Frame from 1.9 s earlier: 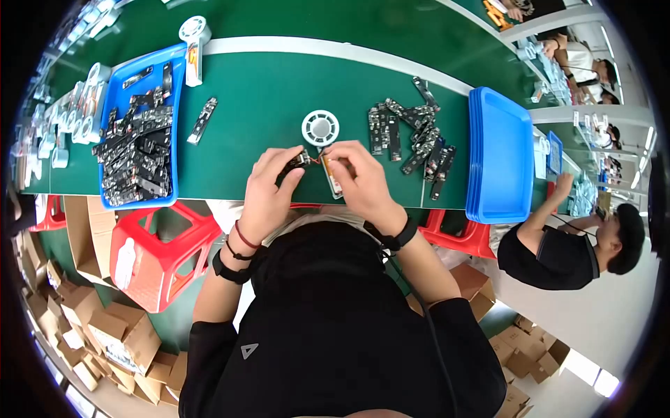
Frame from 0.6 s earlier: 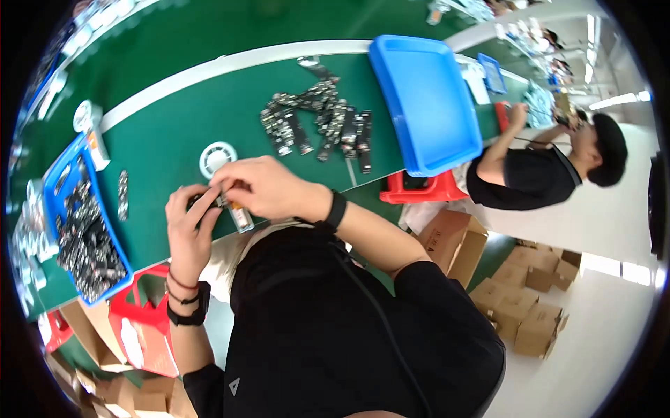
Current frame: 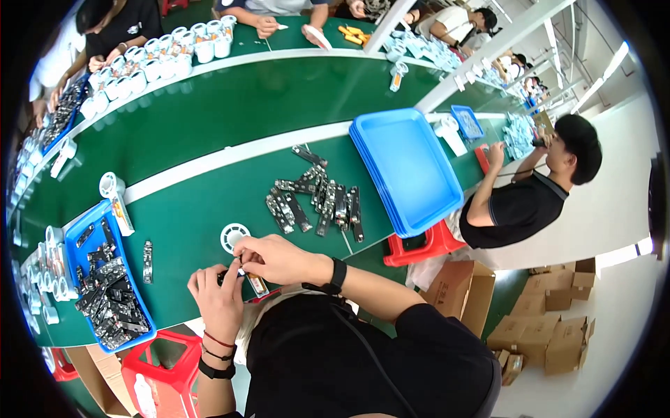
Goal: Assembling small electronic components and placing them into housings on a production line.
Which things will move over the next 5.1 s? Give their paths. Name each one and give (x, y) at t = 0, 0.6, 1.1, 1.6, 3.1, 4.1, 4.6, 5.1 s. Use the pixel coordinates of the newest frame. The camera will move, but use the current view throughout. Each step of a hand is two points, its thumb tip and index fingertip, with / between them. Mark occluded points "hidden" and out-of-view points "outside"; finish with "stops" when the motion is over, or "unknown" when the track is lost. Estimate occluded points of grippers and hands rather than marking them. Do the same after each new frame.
pale blue handheld fan housing: (242, 253) (242, 244) (236, 237) (236, 239) (237, 248) (267, 235) (211, 212) (182, 118)
narrow black circuit board: (229, 275) (236, 262) (233, 261) (232, 262) (243, 274) (279, 257) (220, 235) (177, 131)
left hand: (236, 281)/(235, 263) (243, 269)/(240, 255) (241, 266)/(232, 252) (236, 264)/(229, 252) (237, 264)/(233, 254) (257, 257)/(248, 253) (232, 247)/(217, 227) (174, 154)/(162, 127)
right hand: (247, 269)/(237, 257) (248, 260)/(246, 255) (248, 258)/(244, 248) (252, 262)/(246, 255) (261, 269)/(256, 255) (264, 252)/(263, 245) (279, 215)/(276, 205) (316, 190)/(314, 182)

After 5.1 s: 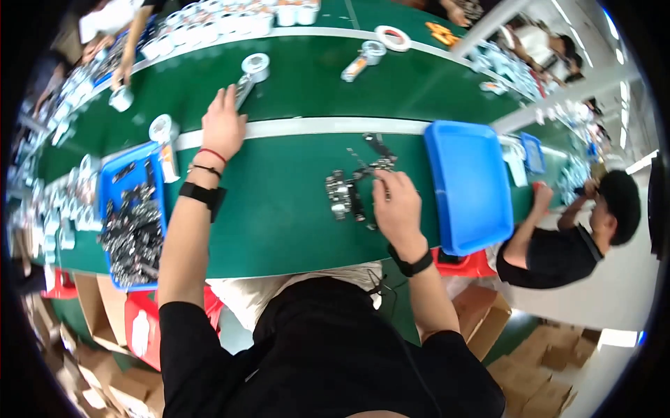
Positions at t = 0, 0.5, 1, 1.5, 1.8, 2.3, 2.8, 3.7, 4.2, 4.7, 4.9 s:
pale blue handheld fan housing: (249, 78) (109, 177) stops
narrow black circuit board: (242, 91) (220, 94) (220, 94) (220, 94) (220, 94) hidden hidden hidden hidden hidden hidden
pale blue handheld fan housing: (165, 144) (173, 147) (186, 141) (277, 220) (282, 232) stops
narrow black circuit board: (383, 184) (333, 203) (336, 226) (302, 237) (285, 280) (266, 257) (267, 256) (266, 258) (266, 258) stops
left hand: (236, 113)/(229, 85) (178, 175)/(162, 166) (187, 167)/(175, 162) (279, 253)/(264, 239) (290, 280)/(278, 256) (268, 260)/(269, 245) (269, 259)/(268, 241) (268, 259)/(268, 243) (270, 262)/(270, 245) (273, 265)/(277, 250) (276, 264)/(279, 249)
right hand: (377, 184)/(377, 176) (359, 195)/(351, 193) (350, 214)/(347, 209) (315, 227)/(313, 214) (298, 263)/(290, 253) (284, 252)/(277, 248) (278, 249)/(277, 245) (278, 250)/(277, 247) (279, 251)/(277, 248) (283, 256)/(276, 251) (286, 255)/(276, 248)

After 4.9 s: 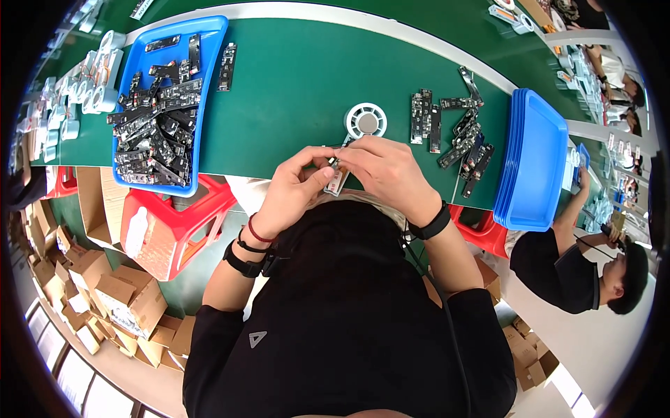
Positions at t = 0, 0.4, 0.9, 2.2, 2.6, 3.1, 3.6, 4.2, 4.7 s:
pale blue handheld fan housing: (354, 141) (354, 143) (354, 143) (351, 146) (348, 146) (353, 152) (356, 155) (356, 158) (359, 170)
narrow black circuit board: (325, 167) (320, 157) (324, 163) (314, 169) (298, 180) (316, 177) (317, 178) (321, 196) (349, 213)
left hand: (331, 172)/(338, 155) (325, 163)/(329, 142) (326, 167)/(331, 144) (325, 175)/(334, 154) (312, 177)/(318, 158) (323, 171)/(330, 152) (325, 174)/(335, 158) (329, 170)/(341, 156) (342, 169)/(347, 152)
right hand: (346, 165)/(340, 154) (349, 157)/(347, 146) (355, 163)/(346, 154) (343, 168)/(342, 159) (335, 157)/(336, 157) (342, 160)/(334, 162) (342, 165)/(343, 174) (345, 163)/(347, 165) (357, 167)/(353, 155)

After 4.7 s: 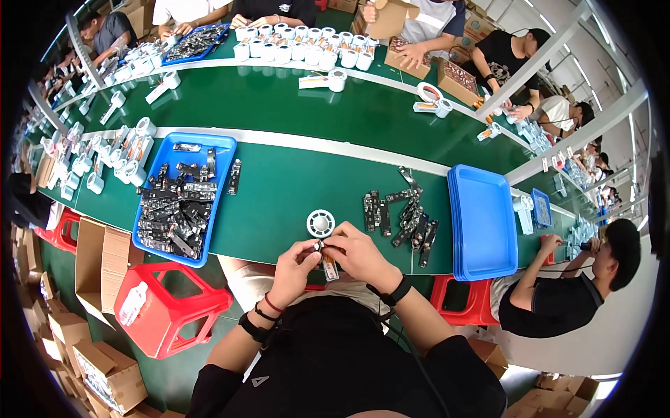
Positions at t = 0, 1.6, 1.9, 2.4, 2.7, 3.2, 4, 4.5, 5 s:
pale blue handheld fan housing: (325, 239) (326, 235) (325, 228) (300, 108) (142, 111) stops
narrow black circuit board: (316, 254) (332, 260) (332, 249) (305, 115) (139, 119) stops
pale blue handheld fan housing: (325, 80) (325, 80) (325, 80) (325, 80) (239, 70) (305, 69) (373, 105) (406, 125) (352, 109)
left hand: (318, 254)/(321, 242) (325, 247)/(323, 243) (327, 238)/(322, 240) (303, 215)/(296, 212) (297, 228)/(294, 225) (289, 229)/(289, 226) (288, 227)/(288, 224) (298, 227)/(296, 225) (295, 226)/(294, 224)
right hand: (328, 251)/(325, 243) (335, 246)/(335, 236) (334, 237)/(336, 230) (301, 118)/(305, 116) (251, 80)/(253, 73) (318, 82)/(316, 80) (389, 122)/(388, 119) (422, 132)/(423, 130) (419, 131)/(421, 127)

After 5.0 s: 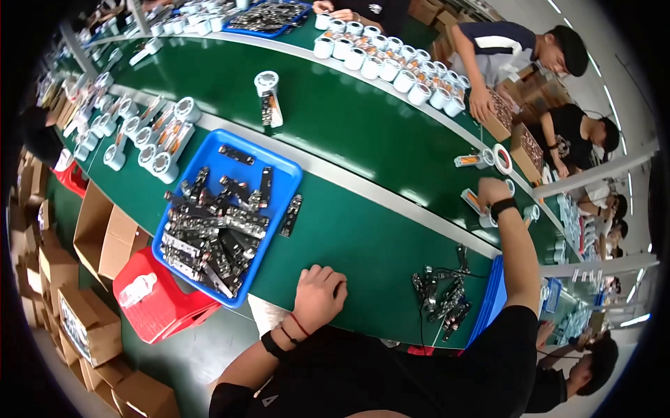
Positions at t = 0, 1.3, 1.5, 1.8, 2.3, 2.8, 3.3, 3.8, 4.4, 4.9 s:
bunch of pale blue fan housings: hidden (449, 98) (448, 96) (445, 97) (446, 98) (454, 99) (457, 97) (471, 130) (351, 234) (341, 234)
left hand: (345, 284)/(345, 283) (340, 288)/(342, 284) (340, 288)/(341, 285) (339, 287)/(341, 285) (341, 288)/(344, 284) (344, 286)/(346, 283) (347, 279)/(345, 279) (355, 269)/(352, 262) (334, 255)/(318, 233) (332, 256)/(312, 232)
right hand: (484, 204)/(486, 200) (433, 90)/(440, 93) (434, 84)/(440, 90) (431, 83)/(437, 90) (432, 85)/(440, 93) (444, 91)/(452, 94) (454, 85)/(453, 90) (480, 119)/(469, 117) (331, 239)/(346, 225) (361, 225)/(366, 204)

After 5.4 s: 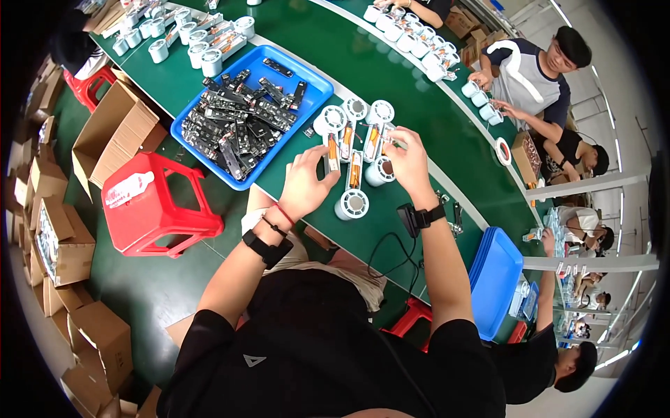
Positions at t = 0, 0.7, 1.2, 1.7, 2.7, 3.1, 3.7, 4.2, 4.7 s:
bunch of pale blue fan housings: (356, 154) (374, 162) (372, 166) (373, 172) (364, 162) stops
pale blue handheld fan housing: hidden hidden (398, 180) (398, 180) (398, 193) (396, 210) (417, 224) (410, 220) (410, 222)
narrow black circuit board: hidden hidden hidden hidden hidden hidden (438, 227) (363, 226) (371, 229)
left hand: (329, 173)/(326, 147) (336, 142)/(339, 124) (327, 134)/(326, 116) (359, 220)/(363, 193) (381, 227)/(387, 203) (385, 221)/(390, 194) (389, 252)/(408, 231) (370, 233)/(370, 218) (378, 234)/(379, 226)
right hand: (384, 148)/(388, 136) (394, 149)/(400, 144) (356, 139)/(364, 122) (401, 141)/(405, 132) (405, 188)/(407, 171) (388, 258)/(389, 248) (438, 243)/(441, 236) (388, 234)/(394, 225) (392, 230)/(395, 226)

